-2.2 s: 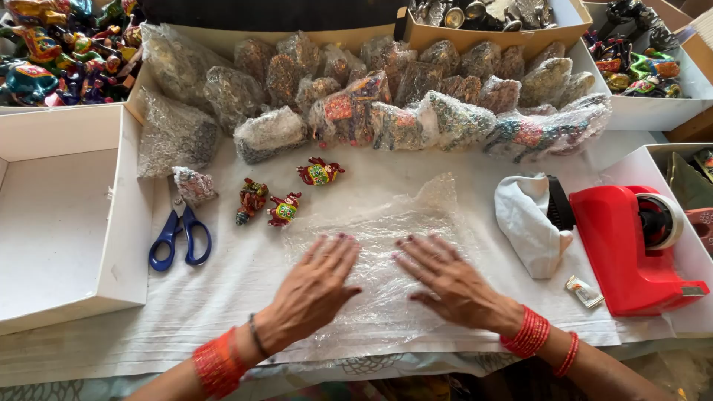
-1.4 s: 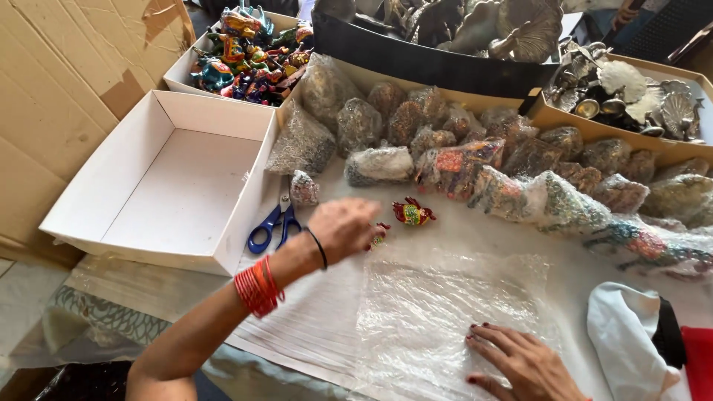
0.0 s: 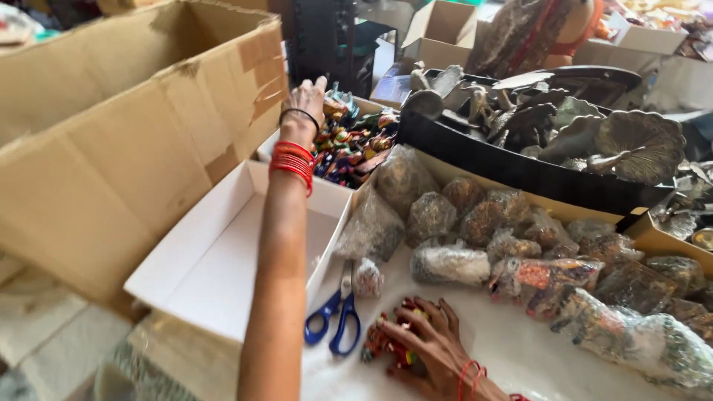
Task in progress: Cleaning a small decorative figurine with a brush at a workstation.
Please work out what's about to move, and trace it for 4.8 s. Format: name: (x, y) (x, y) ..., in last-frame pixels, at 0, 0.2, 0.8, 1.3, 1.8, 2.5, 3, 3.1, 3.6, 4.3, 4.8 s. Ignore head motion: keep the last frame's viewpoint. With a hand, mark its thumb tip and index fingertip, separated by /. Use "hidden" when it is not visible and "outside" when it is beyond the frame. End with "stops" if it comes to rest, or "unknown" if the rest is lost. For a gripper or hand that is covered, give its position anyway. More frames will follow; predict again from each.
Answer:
bunch of small colourful figurines: (396, 340) (390, 337) (394, 329) (385, 336) (385, 330) (386, 338) (388, 338) (381, 339) (370, 343) (409, 199) (333, 148)
yellow painted elephant figurine: hidden hidden hidden (337, 85) (313, 168) outside outside outside outside outside outside
left hand: (314, 102)/(320, 84) (336, 102)/(341, 85) (335, 107)/(337, 101) (331, 61)/(335, 68) (288, 146)/(306, 154) outside outside outside outside outside outside
right hand: (388, 373)/(382, 321) (382, 357)/(375, 324) (387, 341)/(378, 328) (384, 363)/(373, 331) (385, 370)/(374, 344) (403, 376)/(377, 348) (391, 368)/(375, 340) (394, 365)/(359, 359) (375, 390)/(332, 396) (383, 236)/(364, 194) (323, 166)/(297, 137)

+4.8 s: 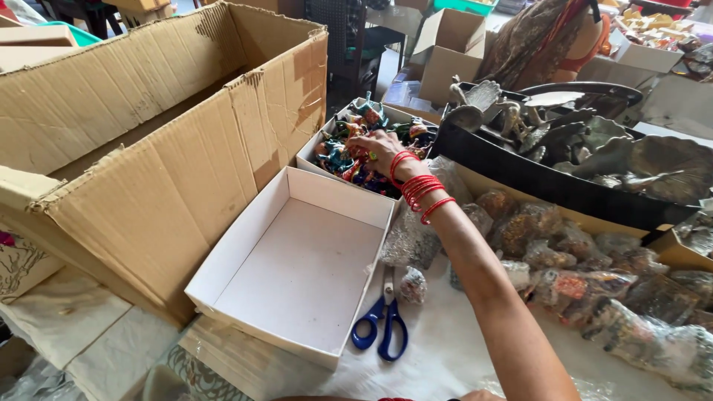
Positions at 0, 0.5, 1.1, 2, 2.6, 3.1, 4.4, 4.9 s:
clear bubble wrap sheet: (588, 391) (588, 391) (588, 391) (588, 391) (588, 391) (588, 391) outside outside
yellow painted elephant figurine: outside outside outside (527, 391) (451, 381) outside stops
copper Ganesha figurine: hidden hidden (396, 150) outside outside outside outside outside
left hand: outside/(507, 395) outside outside (515, 396)/(517, 387) outside/(460, 373) outside (614, 388)/outside (625, 390)/outside
right hand: (369, 170)/(347, 142) (395, 185)/(386, 176) (400, 139)/(406, 137) outside outside outside outside outside

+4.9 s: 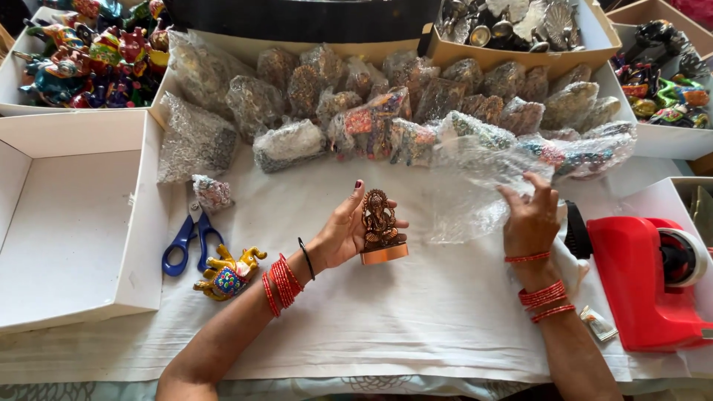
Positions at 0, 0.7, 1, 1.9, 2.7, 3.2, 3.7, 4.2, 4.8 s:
clear bubble wrap sheet: (477, 189) (479, 209) (491, 215) stops
copper Ganesha figurine: (381, 227) (382, 229) (394, 231) (388, 224) (392, 219) (392, 215) stops
black brush: (576, 229) (576, 229) (576, 229) (590, 202) (391, 242) (374, 234) (375, 235) (385, 232) (380, 236)
left hand: (357, 183)/(393, 204) (366, 199)/(390, 205) (377, 197)/(401, 206) (364, 197)/(392, 199) (357, 195)/(391, 198) (358, 198)/(394, 196) (363, 197)/(393, 195) stops
right hand: (512, 197)/(498, 189) (506, 209)/(507, 175) (662, 253)/(657, 227) (596, 220)/(605, 189) (415, 246)/(397, 230) (403, 243)/(382, 224) (407, 238)/(380, 225) (413, 236)/(392, 224) (405, 239)/(381, 229)

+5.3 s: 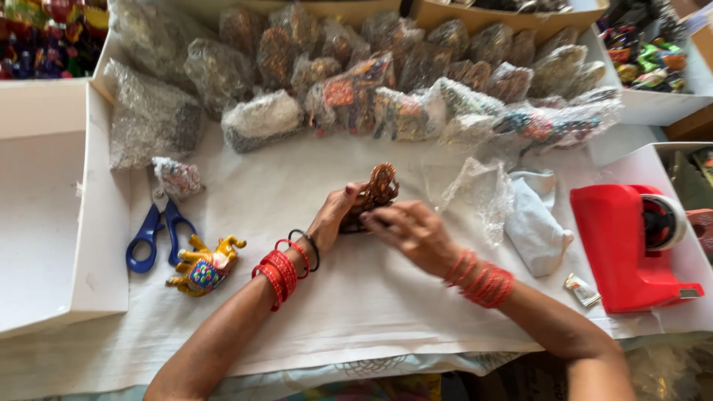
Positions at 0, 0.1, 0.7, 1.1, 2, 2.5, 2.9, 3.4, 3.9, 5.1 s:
copper Ganesha figurine: (377, 193) (371, 195) (381, 196) (378, 194) (380, 196) (383, 207) (381, 213) (376, 202) (351, 197) (349, 186)
black brush: (362, 223) (362, 223) (390, 213) (364, 222) (392, 190) (400, 193) (393, 192) (380, 193) (364, 180) (358, 173)
left hand: (348, 185)/(378, 184) (343, 187)/(376, 186) (347, 188)/(373, 186) (351, 190)/(379, 188) (349, 185)/(363, 162) (344, 182)/(366, 174) (351, 187)/(371, 178) (370, 230)/(361, 211) (330, 196)/(345, 191) (483, 228)/(489, 224)
right hand: (390, 223)/(365, 216) (391, 224)/(366, 213) (424, 215)/(396, 204) (393, 221)/(365, 213) (423, 197)/(398, 179) (414, 204)/(402, 186) (409, 208)/(403, 187) (398, 210)/(392, 190) (374, 200)/(372, 182) (366, 195)/(356, 168)

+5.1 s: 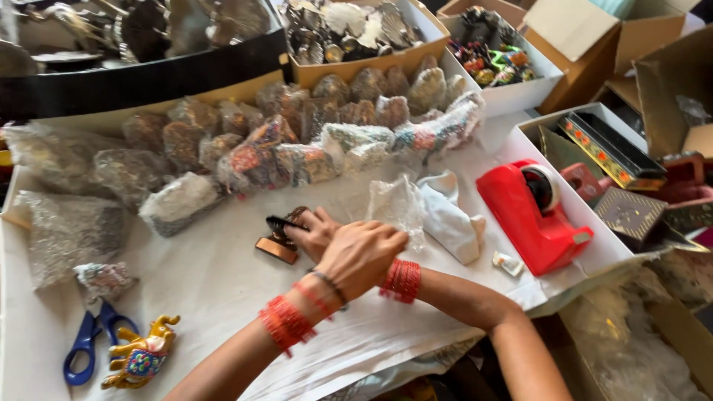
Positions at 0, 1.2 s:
black brush: (284, 228) (293, 245)
left hand: (391, 246)/(395, 241) (437, 281)/(436, 267)
right hand: (297, 245)/(281, 224) (300, 262)/(289, 238)

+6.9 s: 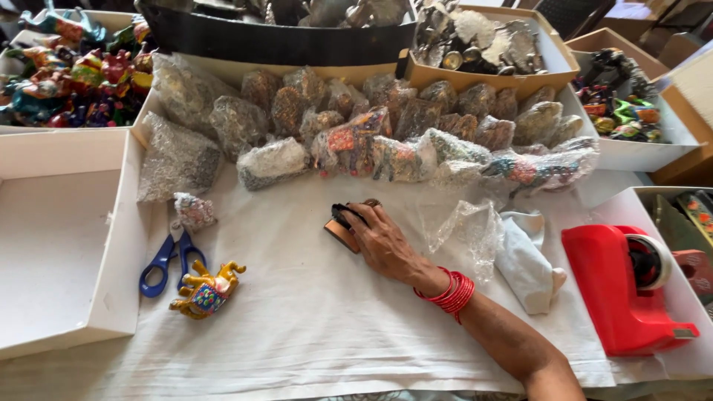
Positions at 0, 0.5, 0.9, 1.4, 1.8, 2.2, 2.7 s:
black brush: (346, 216) (357, 228) (339, 211) (344, 217) (363, 235) (360, 221) (354, 206)
right hand: (360, 235)/(346, 213) (371, 241)/(361, 214) (359, 228)/(342, 199) (360, 237)/(346, 204) (381, 256)/(365, 226) (369, 245)/(362, 211) (356, 229)/(359, 198)

